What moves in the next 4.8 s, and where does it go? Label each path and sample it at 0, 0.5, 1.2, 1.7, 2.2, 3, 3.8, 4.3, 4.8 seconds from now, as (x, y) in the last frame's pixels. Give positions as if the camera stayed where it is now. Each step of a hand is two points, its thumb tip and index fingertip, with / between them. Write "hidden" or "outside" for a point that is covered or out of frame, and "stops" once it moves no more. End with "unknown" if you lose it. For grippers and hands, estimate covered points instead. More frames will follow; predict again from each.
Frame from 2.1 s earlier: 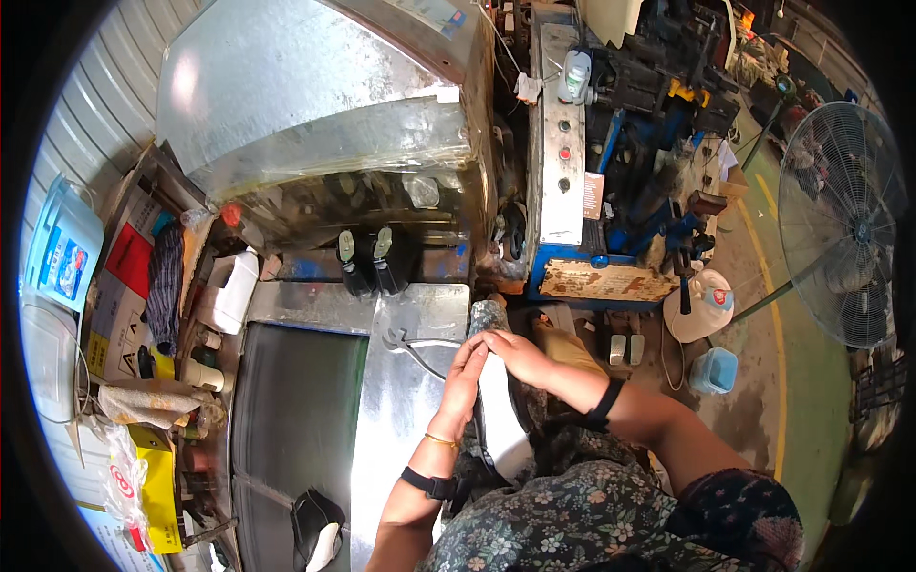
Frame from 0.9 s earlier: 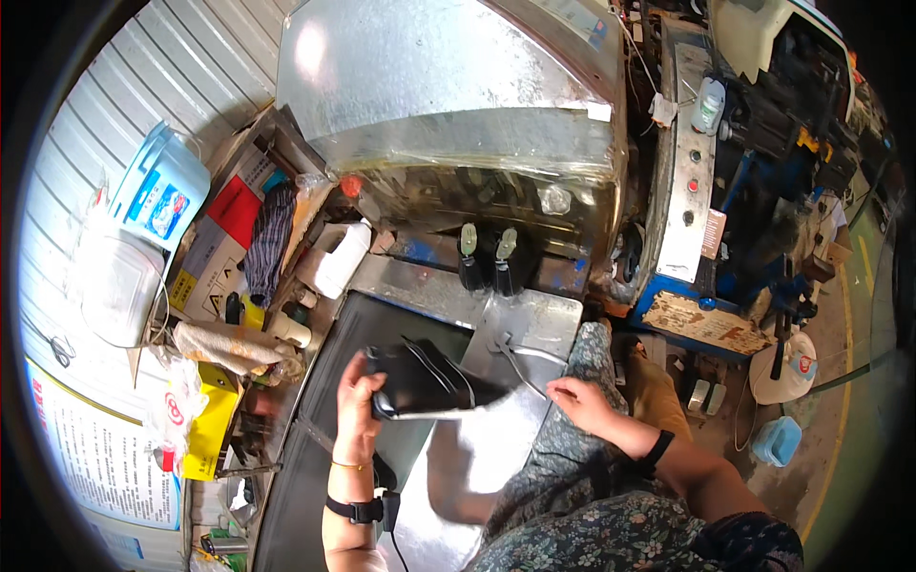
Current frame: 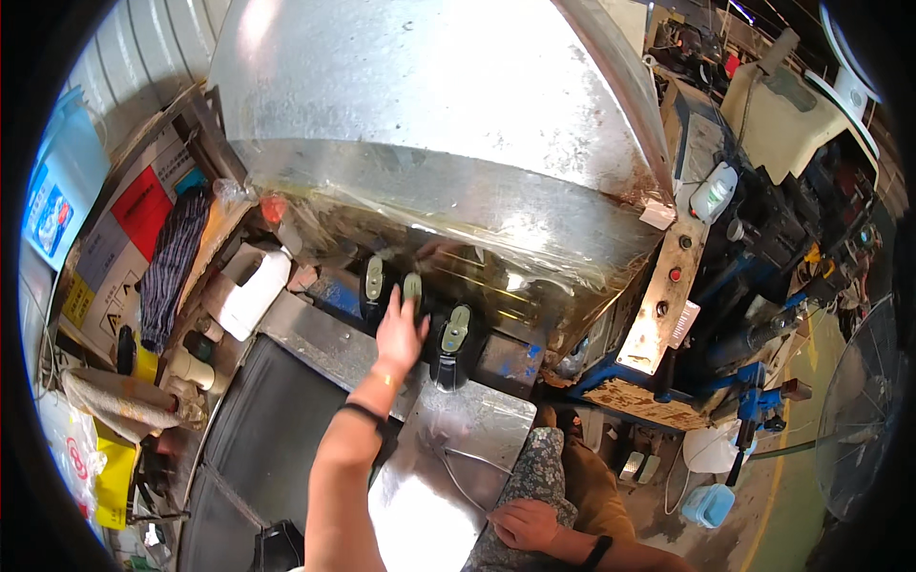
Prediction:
black shoe on a green last: (454, 345) (462, 313) (450, 310) stops
black shoe on a last with white insole: (279, 549) (279, 549) (279, 549) (291, 540) (489, 543) (550, 550) (530, 543) (544, 546) (534, 541)
left hand: (423, 320)/(407, 294) (464, 333)/(461, 292) (254, 529)/(239, 528) outside/(271, 566) outside/(430, 557) (539, 526)/(539, 502) (515, 502)/(513, 493) (540, 508)/(533, 502) (523, 509)/(522, 470)
right hand: (498, 521)/(493, 518) (500, 520)/(497, 515) (505, 511)/(501, 509) (494, 511)/(492, 508) (505, 543)/(516, 472) (558, 523)/(556, 497) (533, 511)/(527, 490) (555, 506)/(555, 489) (542, 511)/(543, 483)

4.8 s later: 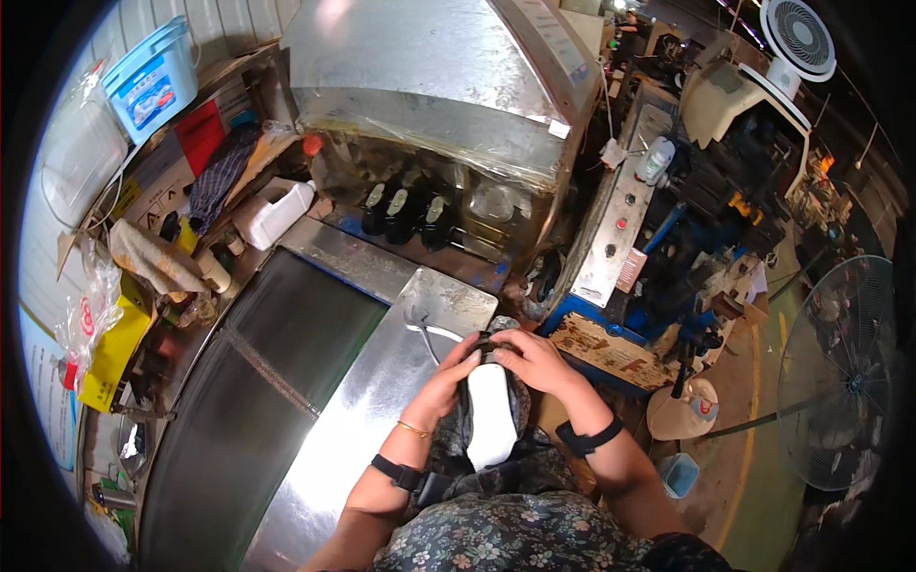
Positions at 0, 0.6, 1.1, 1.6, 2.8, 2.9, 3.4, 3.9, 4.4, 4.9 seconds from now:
black shoe on a last with white insole: (490, 405) (493, 404) (501, 412) (510, 422) (491, 406) (482, 407) (501, 418) (495, 419) (522, 416) (520, 436)
left hand: (479, 356)/(481, 335) (496, 386)/(483, 338) (502, 396)/(490, 345) (504, 384)/(492, 357) (465, 408)/(464, 397) (447, 403)/(459, 398) (506, 353)/(511, 350) (508, 358)/(513, 351) (544, 376)/(538, 353) (425, 367)/(417, 350)
right hand: (494, 356)/(496, 338) (481, 370)/(480, 339) (498, 384)/(504, 353) (536, 385)/(520, 395) (499, 401)/(519, 378) (496, 402)/(515, 379) (531, 361)/(517, 356) (519, 359)/(504, 348) (557, 361)/(537, 342) (584, 418)/(564, 415)

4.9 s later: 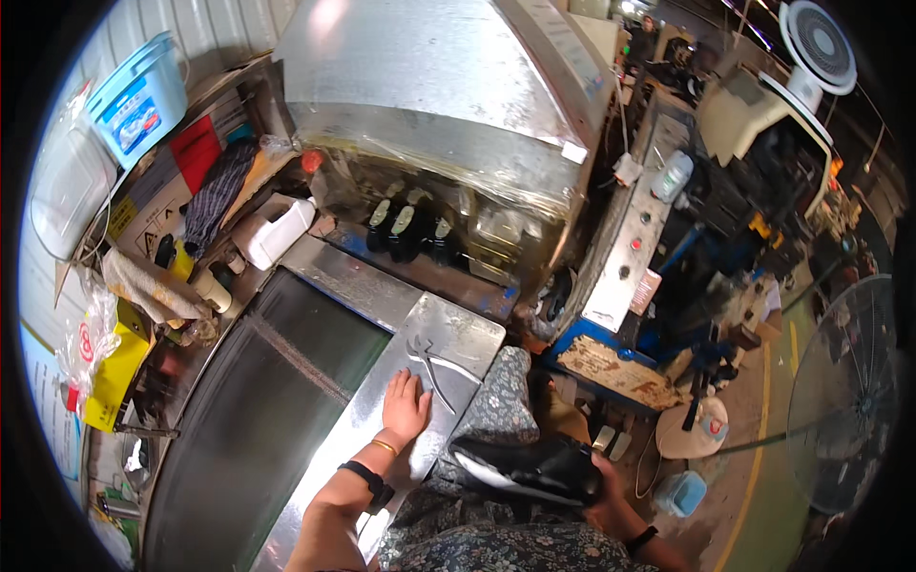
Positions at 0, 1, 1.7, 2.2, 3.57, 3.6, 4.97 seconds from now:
black shoe on a last with white insole: (527, 469) (469, 247) stops
black shoe on a last with white insole: hidden outside outside outside (514, 461) (514, 461) (512, 454)
left hand: (431, 395)/(423, 377) (431, 407)/(422, 385) outside outside/(220, 568) (515, 412)/(510, 379) (517, 411)/(511, 378) (475, 397)/(491, 383)
right hand: (593, 450)/(573, 447) (472, 471)/(465, 466) (475, 469)/(467, 465) (464, 474)/(456, 468) (507, 390)/(504, 374) (508, 390)/(506, 374) (525, 443)/(522, 420)

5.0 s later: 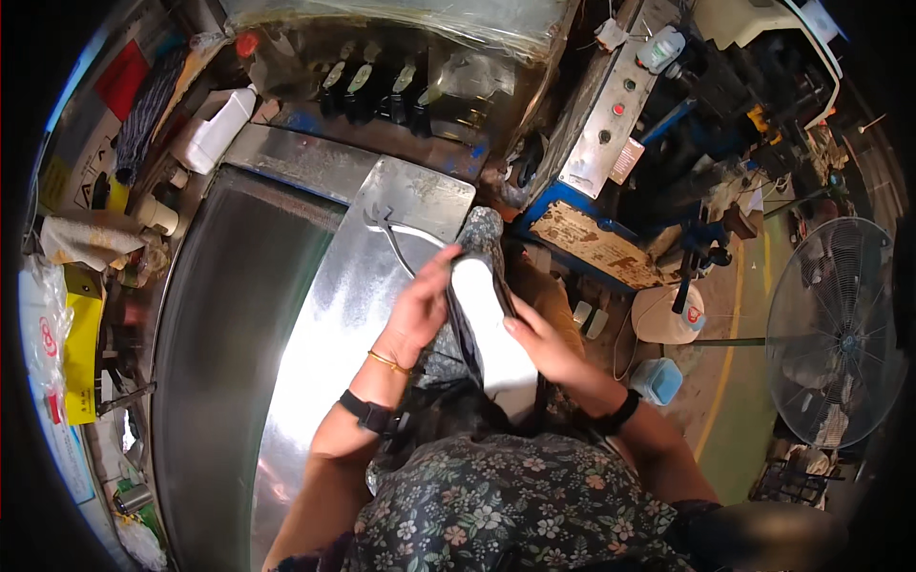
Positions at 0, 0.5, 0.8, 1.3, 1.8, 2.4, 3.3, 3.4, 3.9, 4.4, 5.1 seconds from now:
black shoe on a last with white insole: (492, 335) (472, 339) (470, 335) (491, 341) (492, 336) (452, 360) (302, 96) (292, 103) (308, 85) stops
black shoe on a last with white insole: hidden hidden hidden hidden hidden hidden hidden hidden hidden outside (268, 523)
left hand: (445, 268)/(461, 251) (455, 322)/(433, 306) (424, 297)/(433, 284) (483, 262)/(488, 248) (484, 265)/(488, 251) (406, 238)/(428, 271) (291, 104)/(268, 104) (290, 116)/(269, 113) (325, 143)/(326, 136) (340, 434)/(321, 419) (229, 507)/(240, 519)
right hand: (505, 320)/(499, 294) (486, 317)/(494, 285) (485, 318)/(499, 285) (494, 247)/(473, 246) (497, 256)/(483, 243) (428, 357)/(424, 273) (435, 312)/(439, 307) (441, 326)/(443, 320) (442, 320)/(438, 298) (448, 276)/(446, 272) (446, 276)/(445, 271)

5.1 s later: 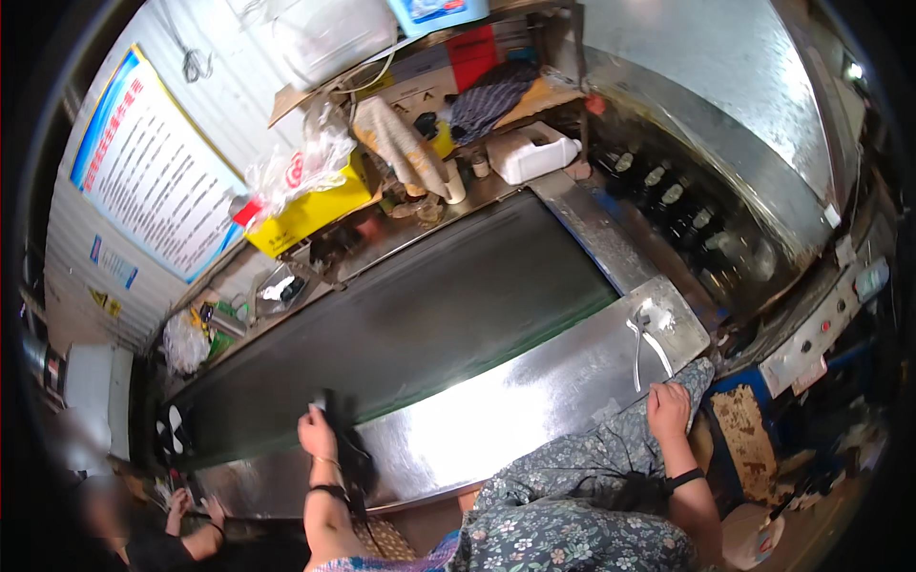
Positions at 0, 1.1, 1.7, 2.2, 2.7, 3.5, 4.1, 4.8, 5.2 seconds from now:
black shoe on a last with white insole: (345, 448) (701, 459) (696, 452) (682, 455) (691, 452) (671, 442) (676, 451) (637, 434) (648, 321)
left hand: (319, 409)/(315, 422) (682, 424)/(696, 372) (683, 414)/(693, 377) (682, 408)/(682, 386) (679, 392)/(684, 385) (659, 381)/(667, 384) (696, 395)/(702, 395) (644, 352)/(633, 374) (609, 284)/(609, 265)
right hand: (655, 392)/(656, 388) (686, 403)/(694, 383) (682, 437)/(687, 424) (683, 426)/(661, 435) (675, 449)/(683, 430) (670, 442)/(693, 425) (703, 392)/(688, 385) (616, 405)/(632, 373) (659, 388)/(658, 384)

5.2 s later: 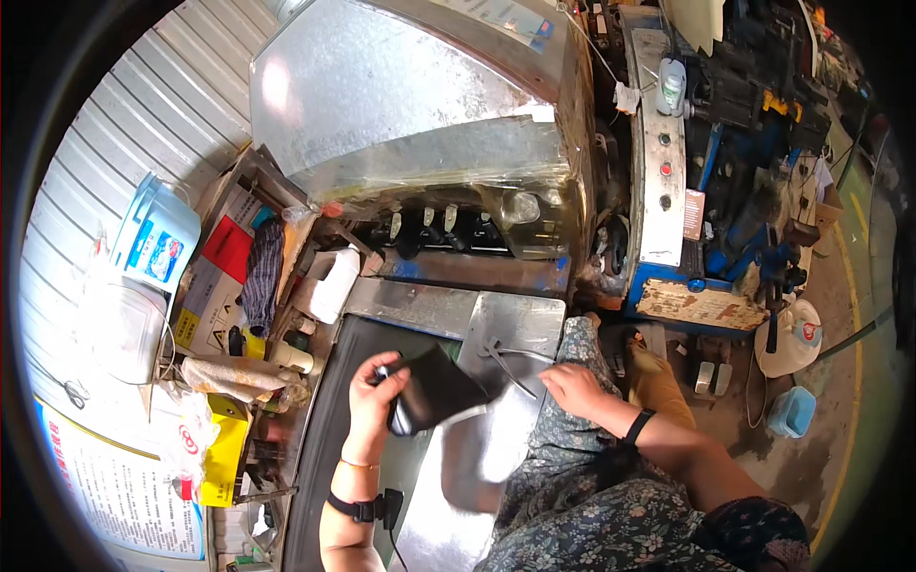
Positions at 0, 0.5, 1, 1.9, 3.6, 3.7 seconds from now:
black shoe on a last with white insole: (434, 389) (462, 250) (457, 266) stops
left hand: (407, 372)/(399, 356) (458, 272)/(438, 258) (446, 503)/(423, 498) (396, 473)/(365, 468) (484, 480)/(447, 455) (501, 476)/(444, 454)
right hand: (546, 382)/(544, 379) (549, 392)/(547, 386) (557, 384)/(554, 381) (466, 430)/(452, 404) (464, 494)/(449, 469) (461, 467)/(454, 450)

